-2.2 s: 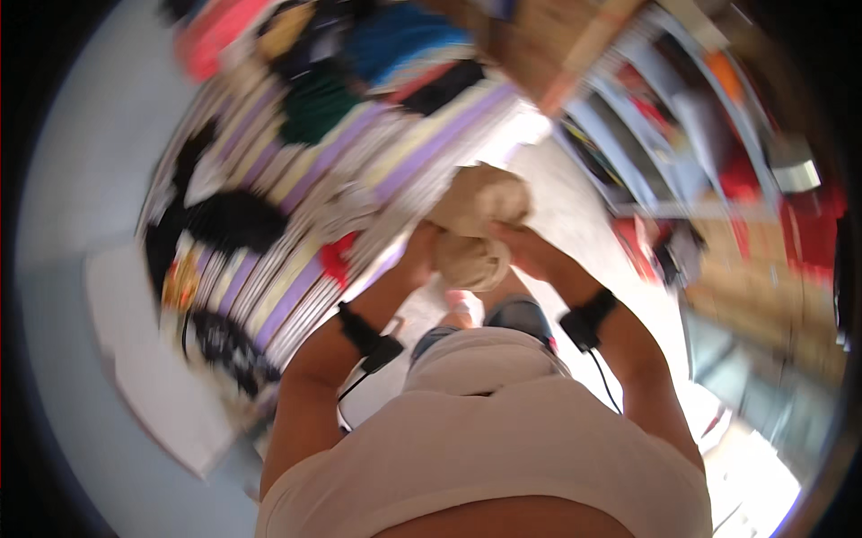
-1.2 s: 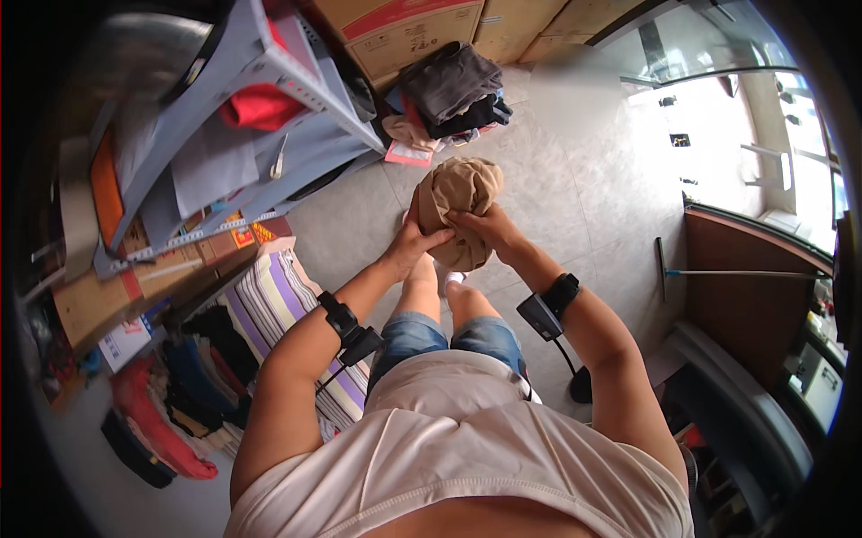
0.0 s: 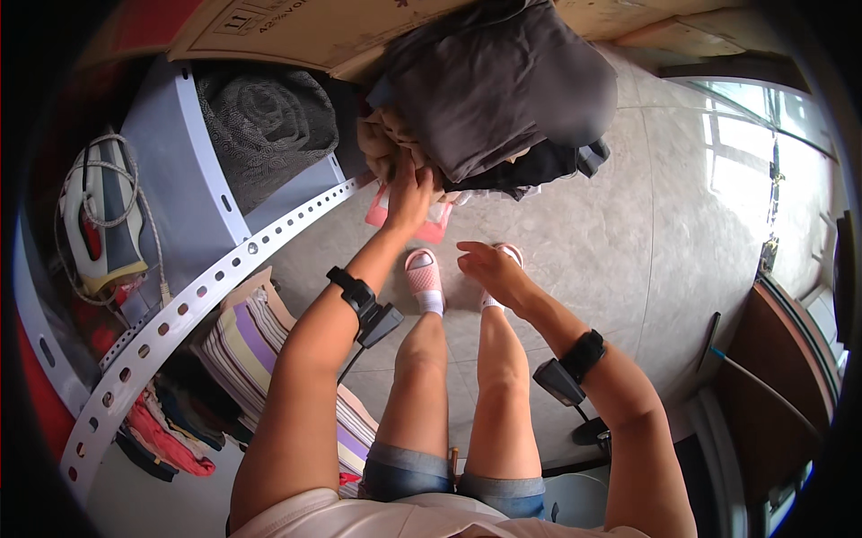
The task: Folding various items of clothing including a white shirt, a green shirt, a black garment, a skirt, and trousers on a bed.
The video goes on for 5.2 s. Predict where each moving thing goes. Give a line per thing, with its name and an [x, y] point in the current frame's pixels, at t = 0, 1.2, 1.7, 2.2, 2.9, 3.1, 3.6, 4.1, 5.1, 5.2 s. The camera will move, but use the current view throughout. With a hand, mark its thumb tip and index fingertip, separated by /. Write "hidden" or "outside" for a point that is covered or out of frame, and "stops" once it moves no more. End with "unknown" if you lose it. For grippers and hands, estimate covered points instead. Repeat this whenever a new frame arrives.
plain black garment: [302, 484] [302, 484] [302, 484] [302, 484] [302, 484] [302, 484] [304, 487] outside outside outside
left hand: [426, 169]/[401, 143] [294, 481]/[285, 464] outside/[350, 537] outside [337, 497]/[341, 490] [327, 484]/[335, 480] [309, 475]/[313, 469] [305, 532]/[297, 526] outside outside
right hand: [462, 265]/[458, 246] [390, 508]/[385, 466] outside/[298, 527] outside [277, 515]/[278, 507] [282, 506]/[283, 499] [307, 503]/[307, 496] [298, 518]/[293, 505] outside outside

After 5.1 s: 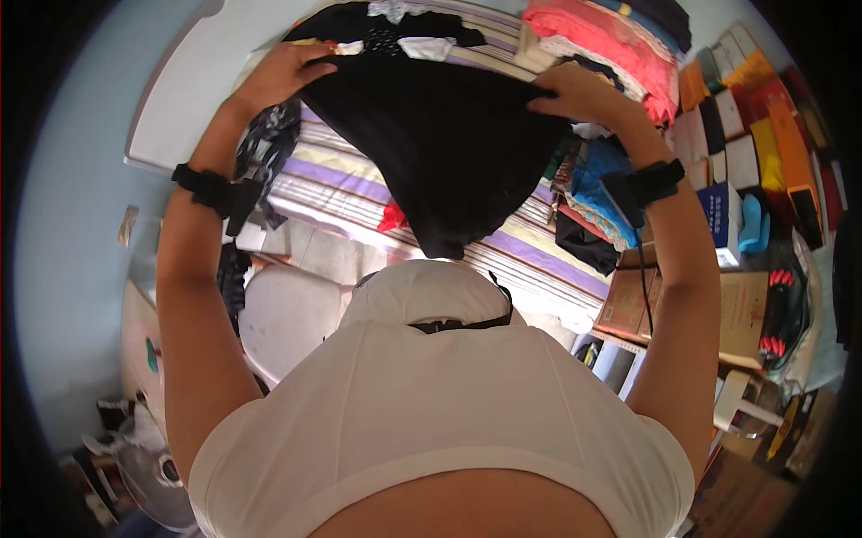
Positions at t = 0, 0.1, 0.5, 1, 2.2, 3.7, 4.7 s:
plain black garment: [434, 141] [420, 148] [349, 143] [324, 361] [365, 404] [418, 348] [451, 412]
left hand: [338, 68]/[336, 57] [296, 87]/[289, 81] [225, 174]/[214, 163] [257, 309]/[250, 292] [273, 390]/[263, 375] [382, 312]/[403, 280] [370, 387]/[384, 393]
right hand: [533, 102]/[539, 87] [533, 75]/[539, 65] [450, 42]/[439, 42] [361, 325]/[341, 300] [428, 355]/[417, 355] [489, 464]/[475, 469] [514, 363]/[489, 358]

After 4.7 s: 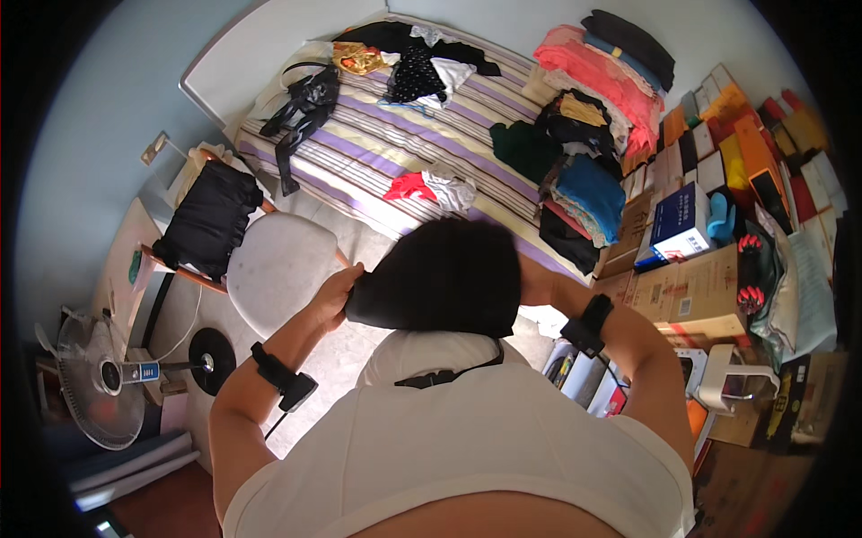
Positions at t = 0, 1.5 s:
plain black garment: [439, 282] [543, 184]
left hand: [360, 264]/[371, 278] [510, 150]/[511, 148]
right hand: [501, 249]/[478, 253] [579, 223]/[578, 213]

